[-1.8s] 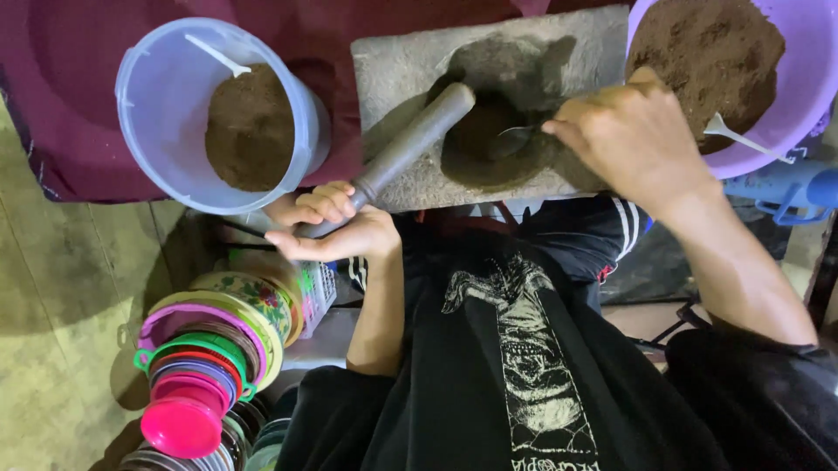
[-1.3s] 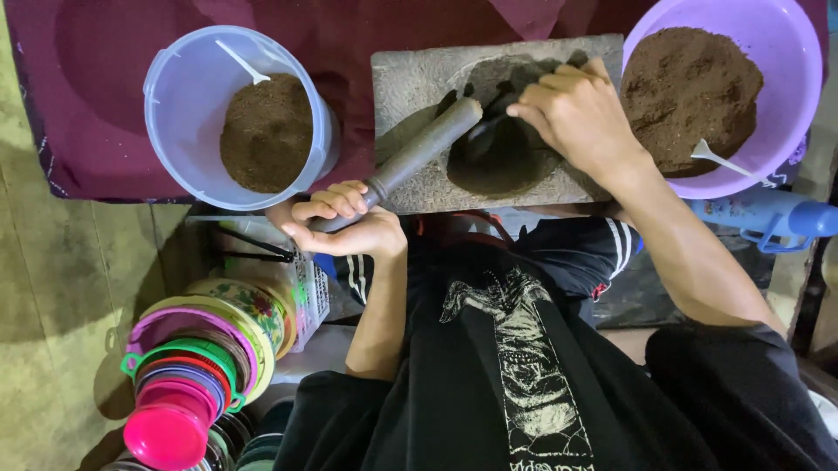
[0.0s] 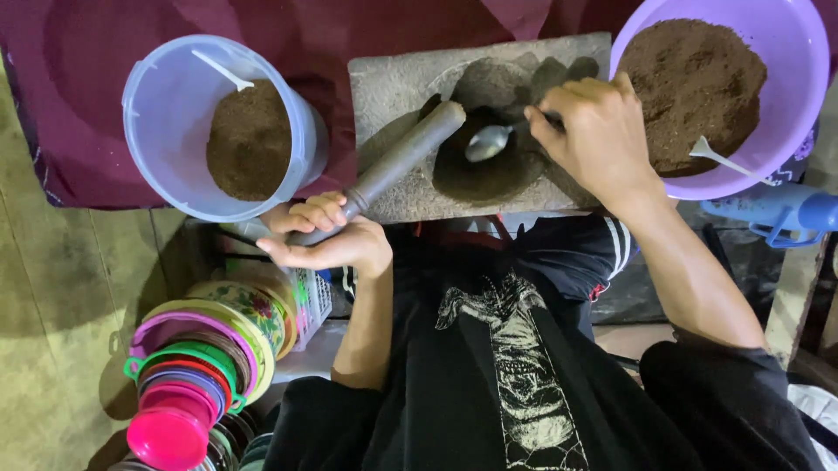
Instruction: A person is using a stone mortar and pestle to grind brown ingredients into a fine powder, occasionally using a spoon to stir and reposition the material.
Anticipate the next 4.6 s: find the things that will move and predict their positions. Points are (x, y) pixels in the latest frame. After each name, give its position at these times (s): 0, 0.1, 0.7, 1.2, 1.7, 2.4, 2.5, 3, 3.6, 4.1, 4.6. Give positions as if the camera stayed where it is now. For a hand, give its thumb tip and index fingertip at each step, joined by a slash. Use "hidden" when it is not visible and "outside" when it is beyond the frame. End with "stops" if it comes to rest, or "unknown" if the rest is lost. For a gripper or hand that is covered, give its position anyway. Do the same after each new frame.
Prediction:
grey cylindrical pestle: (385, 173) (384, 171) (381, 171) (388, 171) (387, 171) (388, 171) (388, 175) (390, 177) (389, 176) (475, 155) (501, 143)
metal spoon: (512, 130) (518, 134) (503, 120) (500, 100) (504, 117) (493, 127) (504, 130) (514, 145) (570, 119) (586, 97) (589, 95)
left hand: (258, 253)/(304, 231) (257, 253)/(305, 232) (258, 250)/(302, 229) (254, 251)/(301, 231) (252, 254)/(302, 232) (254, 254)/(301, 233) (254, 253)/(300, 232) (254, 252)/(301, 231) (244, 253)/(305, 238) (448, 152)/(442, 171) (502, 119)/(479, 183)
right hand: (538, 109)/(550, 112) (539, 116)/(551, 115) (522, 101)/(543, 97) (530, 87)/(547, 94) (529, 101)/(545, 108) (520, 114)/(540, 124) (524, 114)/(544, 122) (541, 125)/(559, 126) (598, 116)/(599, 108) (631, 119)/(598, 106) (624, 117)/(595, 103)

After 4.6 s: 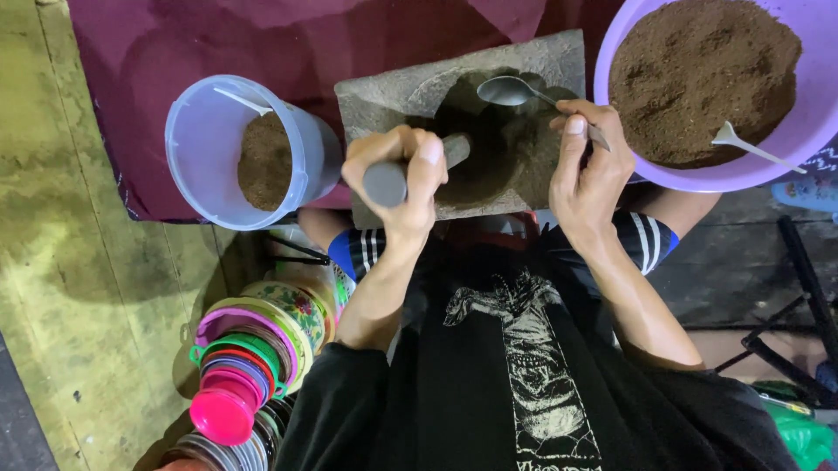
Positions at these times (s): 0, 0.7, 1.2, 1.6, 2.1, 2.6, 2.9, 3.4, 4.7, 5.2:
grey cylindrical pestle: (443, 156) (420, 186) (337, 219) (344, 210) (349, 211) (351, 211) (362, 206) (368, 190) (368, 185) (371, 182)
metal spoon: (546, 99) (494, 121) (472, 166) (483, 157) (470, 142) (484, 140) (490, 143) (479, 130) (473, 144) (477, 140)
left hand: (436, 136)/(429, 192) (404, 178)/(405, 219) (275, 249)/(310, 266) (276, 240)/(313, 258) (262, 268)/(309, 263) (243, 292)/(295, 261) (258, 287)/(299, 261) (271, 261)/(323, 241) stops
right hand: (581, 118)/(555, 106) (503, 140)/(500, 141) (494, 176)/(487, 181) (513, 171)/(503, 172) (493, 156)/(482, 144) (507, 152)/(495, 142) (518, 145)/(505, 147) (501, 141)/(495, 142) (499, 150)/(491, 154) (497, 149)/(492, 152)

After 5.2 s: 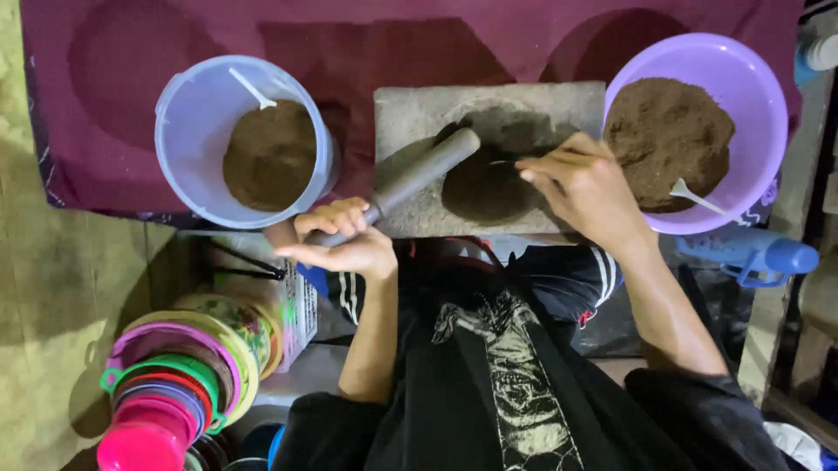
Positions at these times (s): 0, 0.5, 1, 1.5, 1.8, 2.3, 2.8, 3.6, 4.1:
metal spoon: (508, 162) (497, 177) (489, 168) (492, 185) (530, 138) (504, 190) (510, 168) (508, 155) (511, 157)
right hand: (528, 172)/(521, 175) (516, 183)/(505, 186) (508, 180)/(502, 180) (516, 188)/(513, 189) (545, 164)/(532, 156) (522, 215)/(514, 209) (533, 181)/(522, 178) (532, 174)/(518, 171) (530, 174)/(520, 172)

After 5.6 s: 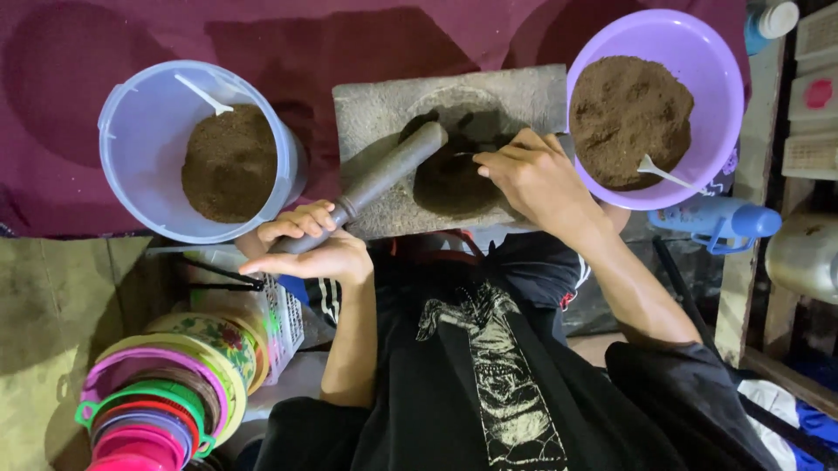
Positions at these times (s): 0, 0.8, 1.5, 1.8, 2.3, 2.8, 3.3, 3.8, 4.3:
metal spoon: (467, 153) (475, 162) (485, 147) (466, 152) (476, 151) (484, 140) (473, 146) (470, 165) (461, 148)
right hand: (488, 162)/(480, 164) (495, 172)/(486, 171) (499, 159)/(490, 155) (477, 170)/(473, 166) (493, 172)/(485, 166) (510, 147)/(502, 148) (489, 162)/(484, 159) (489, 161)/(482, 163) (479, 157)/(471, 152)

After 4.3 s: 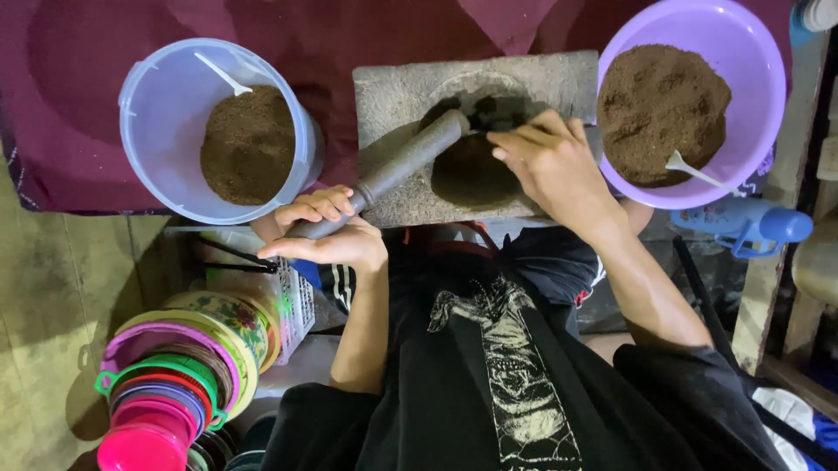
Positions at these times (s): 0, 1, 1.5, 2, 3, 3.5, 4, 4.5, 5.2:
grey cylindrical pestle: (386, 177) (382, 169) (377, 179) (380, 177) (380, 178) (380, 177) (380, 176) (375, 174) (371, 186)
metal spoon: (482, 132) (486, 132) (489, 130) (495, 131) (496, 98) (468, 143) (496, 111) (486, 150) (536, 128)
left hand: (260, 261)/(314, 222) (284, 158)/(333, 201) (253, 207)/(309, 227) (245, 242)/(305, 243) (254, 259)/(307, 240) (257, 254)/(308, 240) (259, 246)/(304, 238) (261, 244)/(303, 239) (243, 250)/(296, 249)
right hand: (501, 142)/(492, 137) (500, 142)/(500, 142) (505, 136)/(503, 134) (511, 141)/(508, 139) (505, 113)/(494, 108) (486, 160)/(475, 150) (509, 134)/(498, 129) (512, 160)/(505, 161) (558, 122)/(551, 129)

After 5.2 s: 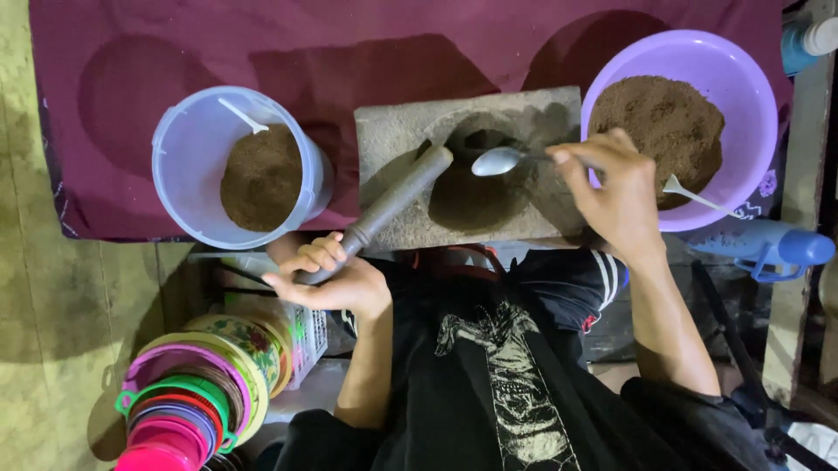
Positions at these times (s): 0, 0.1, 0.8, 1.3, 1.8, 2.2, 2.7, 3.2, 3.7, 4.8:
grey cylindrical pestle: (378, 215) (379, 204) (460, 188) (458, 179) (460, 181) (472, 184) (467, 182) (470, 193) (450, 188) (465, 186)
metal spoon: (534, 157) (547, 134) (561, 114) stops
left hand: (262, 275)/(310, 274) (253, 264)/(307, 269) (481, 169)/(464, 210) (439, 186)/(442, 222) (485, 175)/(459, 214) (510, 182)/(479, 212) (505, 214)/(466, 242) (504, 189)/(478, 220) (456, 195)/(433, 213) (499, 173)/(477, 208)
right hand: (555, 151)/(549, 158) (583, 141)/(567, 144) (624, 153)/(581, 130) (620, 157)/(577, 133) (617, 154)/(575, 129) (615, 153)/(573, 129) (614, 156)/(572, 135) (613, 156)/(571, 132) (610, 161)/(567, 138) (608, 153)/(567, 132)

